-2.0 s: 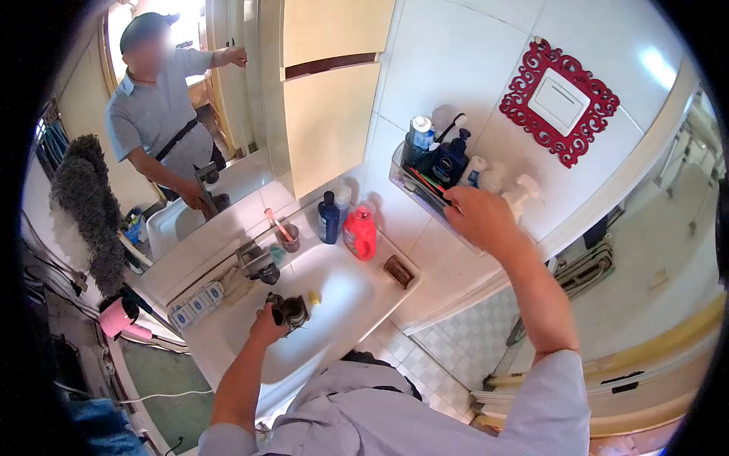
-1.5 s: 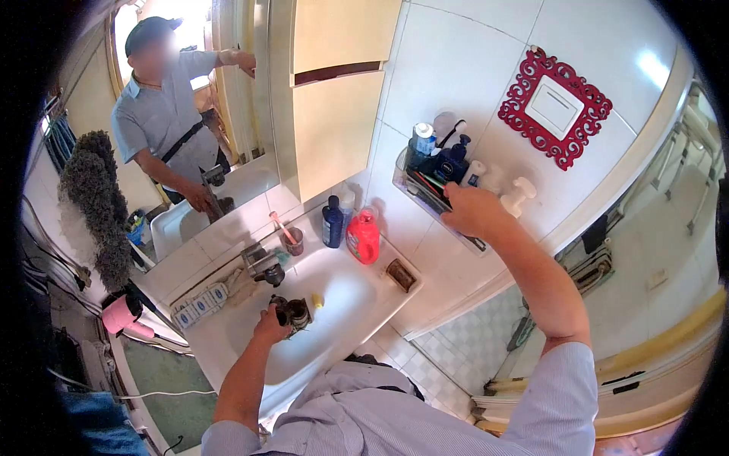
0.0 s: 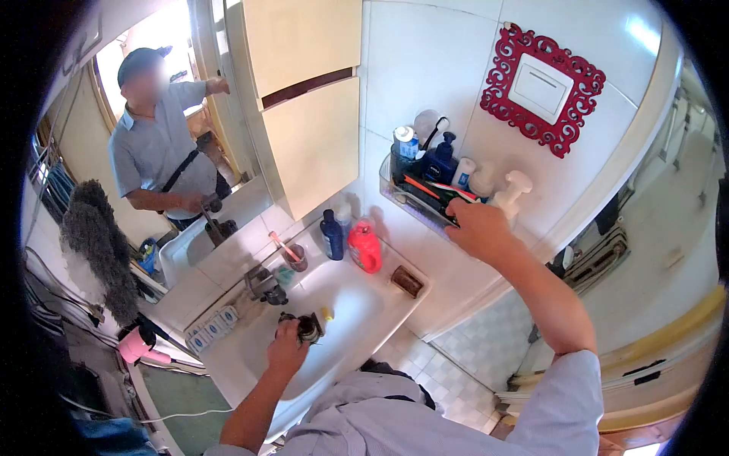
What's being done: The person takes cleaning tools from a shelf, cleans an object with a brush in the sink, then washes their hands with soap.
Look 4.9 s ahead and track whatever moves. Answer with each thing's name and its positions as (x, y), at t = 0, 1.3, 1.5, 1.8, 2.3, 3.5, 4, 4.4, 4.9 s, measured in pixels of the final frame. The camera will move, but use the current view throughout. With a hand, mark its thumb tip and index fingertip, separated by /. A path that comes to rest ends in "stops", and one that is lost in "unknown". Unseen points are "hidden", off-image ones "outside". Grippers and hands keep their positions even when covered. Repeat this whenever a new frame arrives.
brown translucent twin-tube plastic part: (303, 328) (304, 332) (304, 332) (304, 332) (304, 332) (287, 326) stops
black narrow cleaning brush: (431, 206) (448, 204) (447, 201) (417, 217) (353, 289) (296, 319) (303, 320) (300, 310) (303, 318)
left hand: (305, 345)/(289, 319) (431, 179)/(436, 171) (392, 171)/(385, 142) (363, 185)/(368, 185) (282, 276)/(291, 285) (296, 341)/(279, 325) stops
right hand: (451, 231)/(456, 216) (473, 226)/(475, 216) (475, 227)/(479, 216) (448, 253)/(452, 239) (382, 297)/(386, 290) (299, 317)/(304, 315) (305, 317)/(308, 315) (306, 300)/(307, 298) (303, 315)/(308, 313)

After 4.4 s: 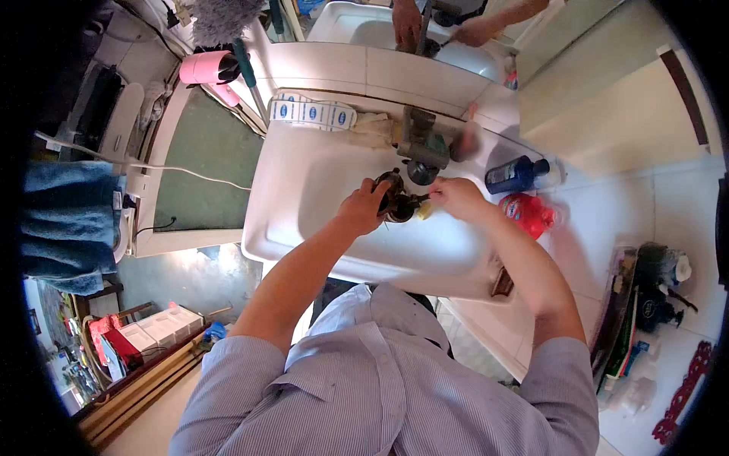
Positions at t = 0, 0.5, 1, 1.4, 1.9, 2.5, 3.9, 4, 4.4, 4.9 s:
black narrow cleaning brush: (418, 198) (410, 203) (417, 203) (424, 202) (420, 198) (415, 192) (414, 205) (420, 208) (430, 215) (432, 223)
right hand: (435, 199)/(437, 197) (414, 201)/(419, 205) (408, 206)/(414, 206) (438, 189)/(440, 196) (409, 210)/(413, 208) (429, 201)/(434, 202) (421, 203)/(424, 206) (435, 204)/(435, 207) (456, 209)/(451, 210) (456, 227)/(451, 226)

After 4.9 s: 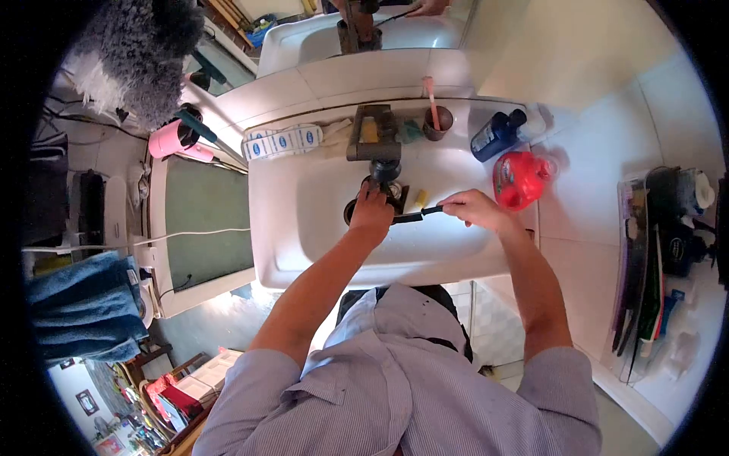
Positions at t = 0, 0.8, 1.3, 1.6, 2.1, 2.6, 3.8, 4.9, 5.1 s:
black narrow cleaning brush: (420, 213) (463, 217) (459, 219) (435, 217) hidden hidden hidden hidden hidden
beige wad of lint: hidden (405, 200) (368, 214) (317, 228) hidden hidden (328, 216) stops
left hand: (384, 213)/(381, 214) (396, 204)/(392, 197) (348, 210)/(348, 199) (296, 219)/(298, 217) (373, 225)/(365, 186) stops
right hand: (445, 210)/(442, 210) (485, 234)/(483, 228) (479, 231)/(479, 226) (461, 223)/(463, 217) (397, 213)/(397, 212) (399, 201)/(401, 201) (403, 202)/(412, 204) (384, 193)/(387, 192) (393, 201)/(397, 198)

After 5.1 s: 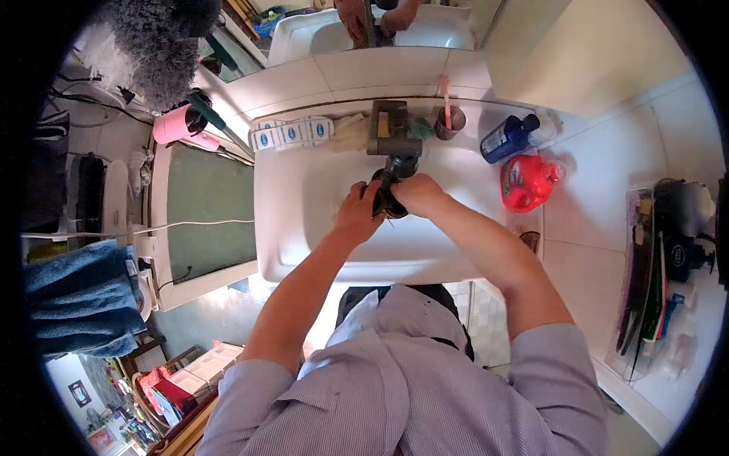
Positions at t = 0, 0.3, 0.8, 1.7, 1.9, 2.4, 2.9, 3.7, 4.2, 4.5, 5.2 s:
black narrow cleaning brush: hidden hidden hidden hidden hidden (412, 194) (418, 198) (429, 206) (427, 211) (425, 214) (458, 210)
left hand: (381, 216)/(377, 183) (381, 215)/(374, 183) (381, 215)/(374, 182) (381, 216)/(375, 184) (380, 215)/(373, 182) (382, 216)/(376, 184) (382, 214)/(376, 181) (387, 228)/(384, 189) (391, 235)/(389, 199) (393, 234)/(391, 198) (376, 218)/(363, 185)
right hand: (404, 198)/(407, 196) (404, 204)/(410, 204) (409, 183)/(415, 179) (405, 212)/(409, 211) (402, 204)/(404, 203) (414, 203)/(416, 205) (405, 203)/(410, 202) (445, 214)/(446, 209) (423, 222)/(423, 221) (428, 221)/(430, 224) (466, 228)/(476, 217)

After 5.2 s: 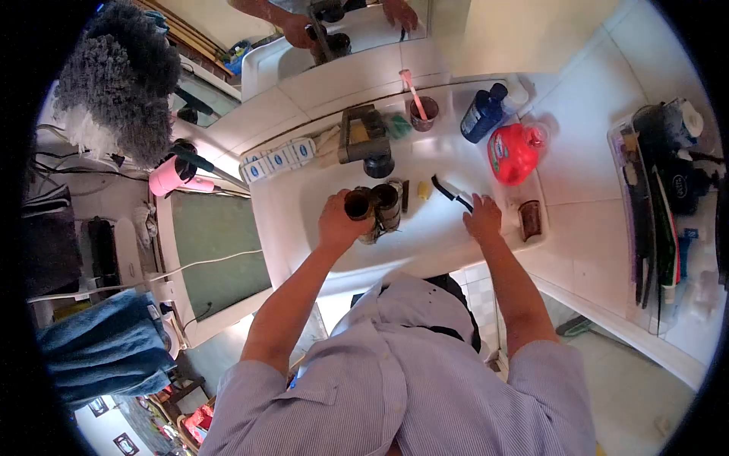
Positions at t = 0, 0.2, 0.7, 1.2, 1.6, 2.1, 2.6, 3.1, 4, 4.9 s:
brown translucent twin-tube plastic part: (375, 210) (373, 218) (354, 227) (341, 231) (341, 230) (345, 228) (370, 210) (382, 203) (391, 198) (389, 199)
left hand: (370, 221)/(350, 193) (363, 212)/(344, 192) (356, 178)/(335, 173) (366, 207)/(351, 194) (370, 205)/(352, 192) (364, 207)/(347, 194) (375, 227)/(349, 200) (386, 225)/(358, 198) (393, 212)/(369, 182) (389, 206)/(361, 174)
right hand: (464, 213)/(472, 199) (412, 233)/(422, 202) (368, 238)/(370, 227) (357, 240)/(347, 244) (357, 236)/(347, 240) (360, 237)/(354, 231) (393, 221)/(388, 199) (385, 168)/(373, 148) (419, 203)/(417, 186) (409, 207)/(411, 184)

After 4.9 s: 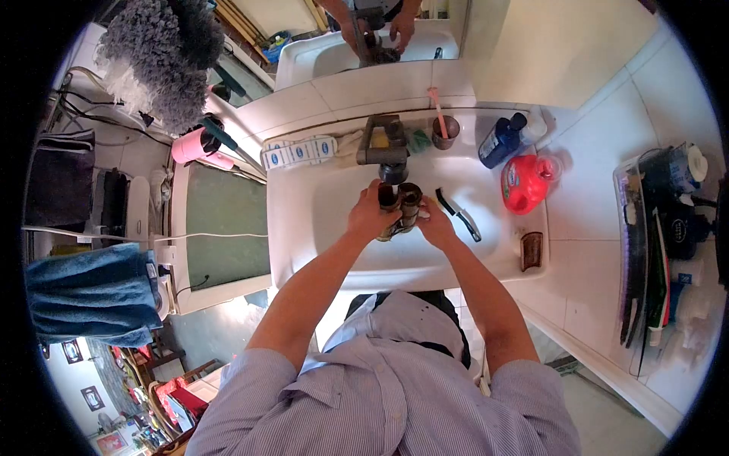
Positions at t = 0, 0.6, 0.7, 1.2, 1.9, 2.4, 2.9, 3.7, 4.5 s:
brown translucent twin-tube plastic part: (399, 209) (395, 211) (393, 210) (386, 211) (381, 207) stops
small dark rectangular filter piece: (419, 207) (419, 207) (419, 207) (418, 203) (413, 200) (405, 199) (406, 198) (404, 195) (411, 191)
left hand: (398, 214)/(376, 179) (394, 216)/(377, 184) (391, 221)/(374, 189) (379, 231)/(368, 199) (367, 238)/(350, 206) (345, 249)/(332, 225) (343, 250)/(331, 226) (341, 251)/(329, 227) (368, 236)/(360, 221)
right hand: (417, 218)/(422, 198) (442, 244)/(445, 236) (442, 243)/(441, 231) (420, 228)/(412, 212) (416, 206)/(416, 193) (408, 208)/(407, 194) (406, 209)/(410, 196) (403, 209)/(410, 196) (404, 189)/(397, 194)

